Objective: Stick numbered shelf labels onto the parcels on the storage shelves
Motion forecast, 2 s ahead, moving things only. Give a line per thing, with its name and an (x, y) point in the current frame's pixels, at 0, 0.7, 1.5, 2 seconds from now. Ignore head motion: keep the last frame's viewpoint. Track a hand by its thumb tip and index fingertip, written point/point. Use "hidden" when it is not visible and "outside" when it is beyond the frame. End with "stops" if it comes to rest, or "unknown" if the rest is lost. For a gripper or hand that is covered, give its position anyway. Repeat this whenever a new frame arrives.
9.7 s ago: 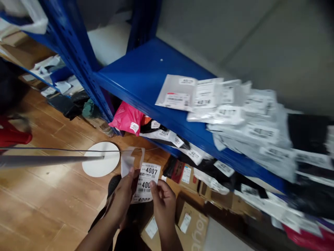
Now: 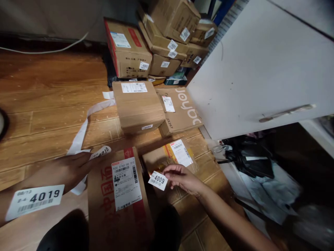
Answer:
long strip of numbered labels: (100, 153) (101, 153) (106, 146) (102, 147)
white label 4009: (158, 181) (159, 178) (98, 165) (93, 163)
left hand: (90, 173)/(106, 153) (91, 169)/(106, 157) (111, 174)/(107, 160) (102, 174)/(114, 158)
right hand: (165, 176)/(163, 173) (163, 176)/(163, 174) (82, 160)/(108, 154) (117, 145)/(121, 145)

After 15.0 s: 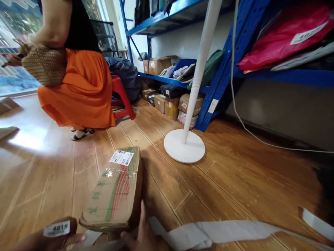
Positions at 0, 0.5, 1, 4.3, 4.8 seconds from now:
cardboard box with green and red print: (115, 190) (114, 175) (114, 175) hidden hidden
right hand: (123, 231)/(141, 201) (152, 214)/(155, 245) unknown

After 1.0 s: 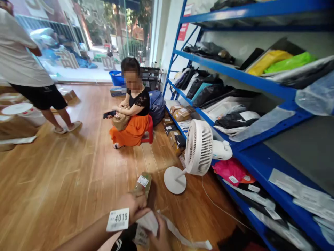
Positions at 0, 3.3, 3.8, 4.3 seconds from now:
long strip of numbered labels: (146, 227) hidden (205, 94) (195, 81)
left hand: (150, 212)/(142, 213) (209, 93)/(209, 87) (201, 89)/(204, 87) (194, 81)/(198, 82)

